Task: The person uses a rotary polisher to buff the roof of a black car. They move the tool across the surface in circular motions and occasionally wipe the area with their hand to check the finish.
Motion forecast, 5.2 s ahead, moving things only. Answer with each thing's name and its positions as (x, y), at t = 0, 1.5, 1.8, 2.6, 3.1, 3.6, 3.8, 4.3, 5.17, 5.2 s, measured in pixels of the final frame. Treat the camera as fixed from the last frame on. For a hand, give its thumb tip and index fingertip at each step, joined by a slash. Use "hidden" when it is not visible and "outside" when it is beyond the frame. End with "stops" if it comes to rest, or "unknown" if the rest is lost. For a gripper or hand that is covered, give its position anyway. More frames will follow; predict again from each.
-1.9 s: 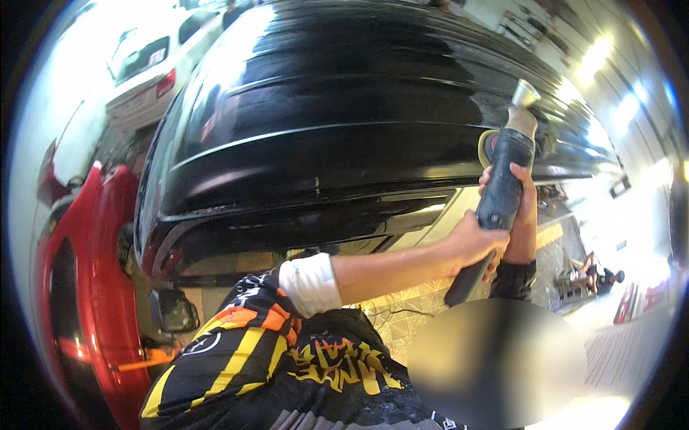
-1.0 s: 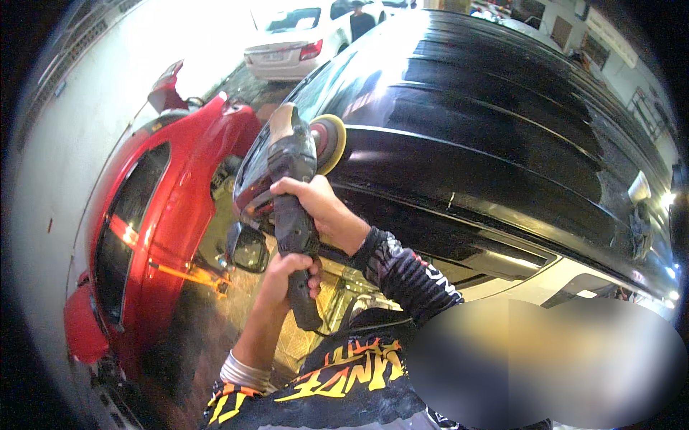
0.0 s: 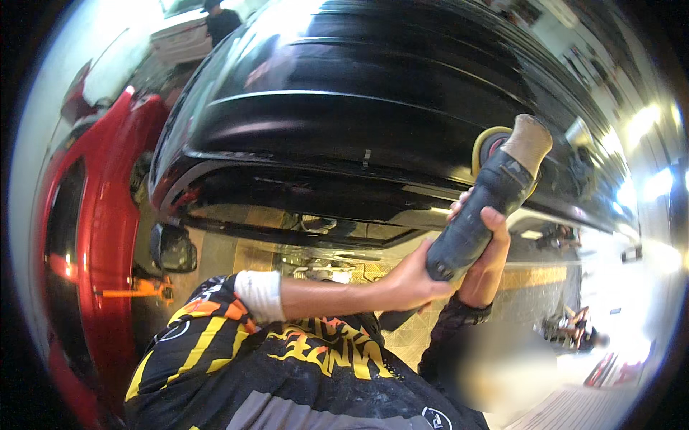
black rotary polisher with yellow pad: (487, 204) (535, 225) (539, 208) (195, 175) (478, 200) (506, 205) (371, 175) (187, 183) (534, 219) (523, 217)
left hand: (452, 289)/(445, 252) (542, 273)/(524, 268) (550, 255)/(530, 255) (198, 174)/(223, 183) (499, 276)/(478, 262) (514, 263)/(489, 249) (393, 263)/(374, 239) (191, 206)/(217, 219) (539, 267)/(513, 249) (531, 272)/(505, 253)
right hand: (491, 211)/(472, 193) (555, 187)/(525, 180) (555, 170)/(527, 169) (165, 124)/(169, 135) (496, 165)/(463, 163) (527, 164)/(496, 166) (379, 128)/(360, 138) (167, 135)/(170, 143) (561, 188)/(531, 186) (553, 187)/(522, 186)

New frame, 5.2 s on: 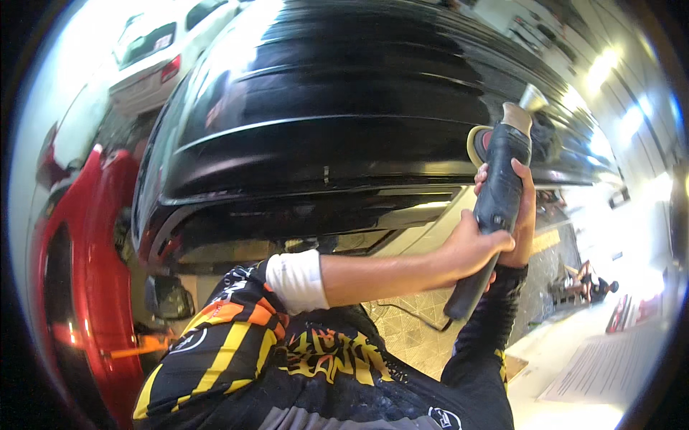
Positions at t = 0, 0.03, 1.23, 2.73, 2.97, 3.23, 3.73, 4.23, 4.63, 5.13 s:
black rotary polisher with yellow pad: (498, 193) (487, 194) (337, 205) (179, 212) (185, 208) (171, 219) (171, 224) (344, 206) (492, 204) (258, 207)
left hand: (514, 237)/(486, 227) (506, 244)/(479, 232) (384, 295)/(360, 272) (220, 235)/(216, 234) (225, 251)/(226, 238) (201, 241)/(206, 237) (198, 247)/(206, 245) (383, 313)/(355, 279) (475, 269)/(457, 240) (310, 299)/(291, 274)
right hand: (518, 157)/(489, 163) (509, 158)/(480, 166) (336, 193)/(319, 196) (160, 193)/(170, 205) (167, 187)/(177, 194) (153, 197)/(164, 206) (152, 204)/(163, 213) (336, 221)/(322, 205) (504, 192)/(481, 183) (248, 202)/(247, 201)

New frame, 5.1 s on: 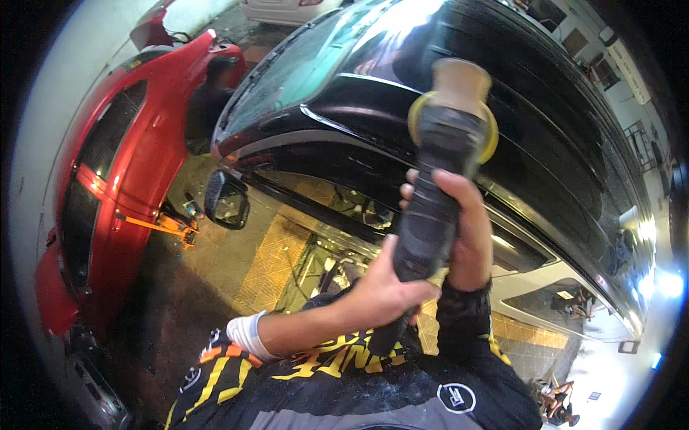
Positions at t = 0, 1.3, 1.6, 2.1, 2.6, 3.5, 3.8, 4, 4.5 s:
black rotary polisher with yellow pad: (439, 183) (573, 260) (494, 190) (320, 151) (531, 228) (455, 201) (359, 147) (363, 150) (564, 279)
left hand: (438, 289)/(424, 256) (552, 310)/(541, 285) (487, 276)/(473, 248) (340, 180)/(348, 187) (513, 303)/(508, 289) (446, 304)/(433, 268) (379, 240)/(375, 224) (384, 245)/(379, 221) (513, 320)/(518, 287)
right hand: (441, 175)/(424, 169) (593, 245)/(571, 234) (510, 166)/(483, 164) (309, 93)/(301, 104) (548, 207)/(520, 197) (457, 208)/(438, 193) (347, 150)/(344, 143) (354, 158)/(354, 141) (572, 285)/(563, 257)

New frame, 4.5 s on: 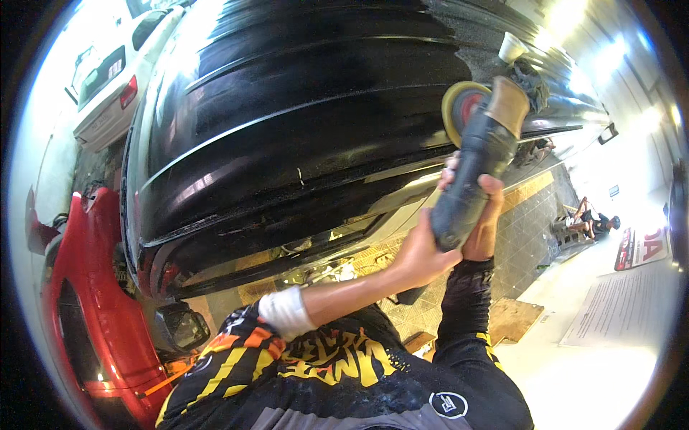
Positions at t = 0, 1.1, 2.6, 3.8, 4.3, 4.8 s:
black rotary polisher with yellow pad: (474, 172) (204, 238) (160, 296) (473, 165) (214, 238) (276, 217)
left hand: (453, 251)/(433, 216) (303, 266)/(273, 257) (167, 300)/(198, 295) (511, 193)/(496, 190) (237, 259)/(259, 246) (336, 267)/(336, 245)
right hand: (484, 178)/(453, 155) (200, 265)/(191, 247) (112, 262)/(123, 261) (495, 134)/(457, 141) (192, 223)/(202, 229) (270, 244)/(264, 225)

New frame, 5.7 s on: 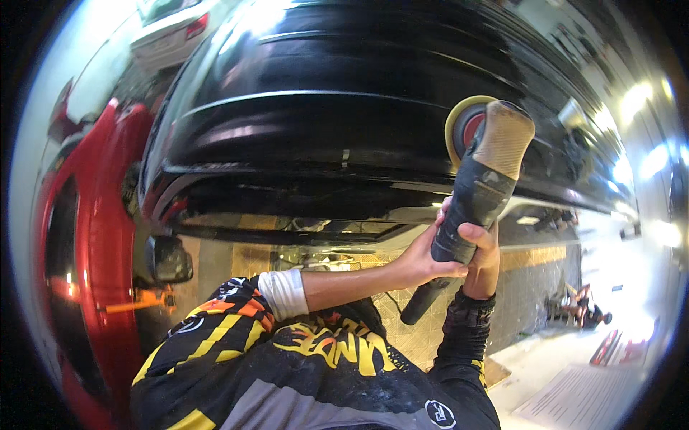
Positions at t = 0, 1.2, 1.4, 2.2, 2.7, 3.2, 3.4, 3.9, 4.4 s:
black rotary polisher with yellow pad: (477, 196) (513, 221) (528, 231) (255, 183) (372, 197) (541, 224) (508, 196) (215, 175) (262, 186)
left hand: (466, 271)/(459, 222) (494, 276)/(497, 236) (510, 278)/(515, 247) (314, 241)/(324, 203) (417, 285)/(408, 254) (548, 263)/(534, 242) (527, 235)/(512, 220) (221, 174)/(257, 182) (271, 187)/(308, 202)
right hand: (465, 228)/(454, 199) (503, 234)/(497, 214) (520, 238)/(513, 223) (255, 229)/(247, 187) (371, 255)/(358, 212) (556, 210)/(530, 202) (517, 169)/(486, 171) (192, 150)/(195, 149) (228, 147)/(233, 157)

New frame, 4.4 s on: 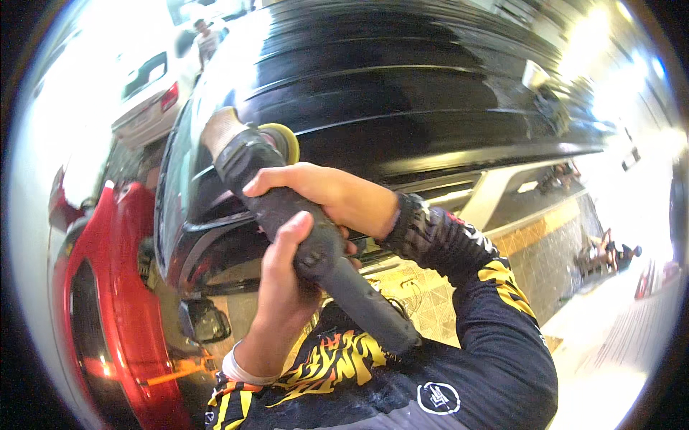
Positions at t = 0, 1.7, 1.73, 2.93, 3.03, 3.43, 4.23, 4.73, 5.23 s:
black rotary polisher with yellow pad: (289, 215) (314, 208) (337, 199) (304, 241) (265, 252) (298, 246) (516, 157) (341, 183) (223, 204)
left hand: (298, 212)/(330, 219) (345, 233)/(360, 228) (373, 232)/(381, 228) (371, 287)/(362, 275) (324, 290)/(307, 275) (377, 294)/(358, 284) (523, 225)/(500, 193) (407, 252)/(373, 230) (270, 211)/(260, 210)
right hand: (253, 189)/(256, 198) (292, 204)/(292, 203) (322, 201)/(316, 199) (261, 209)/(267, 212) (218, 221)/(228, 225) (246, 212)/(250, 218) (523, 136)/(502, 144) (333, 209)/(325, 194) (199, 202)/(209, 202)

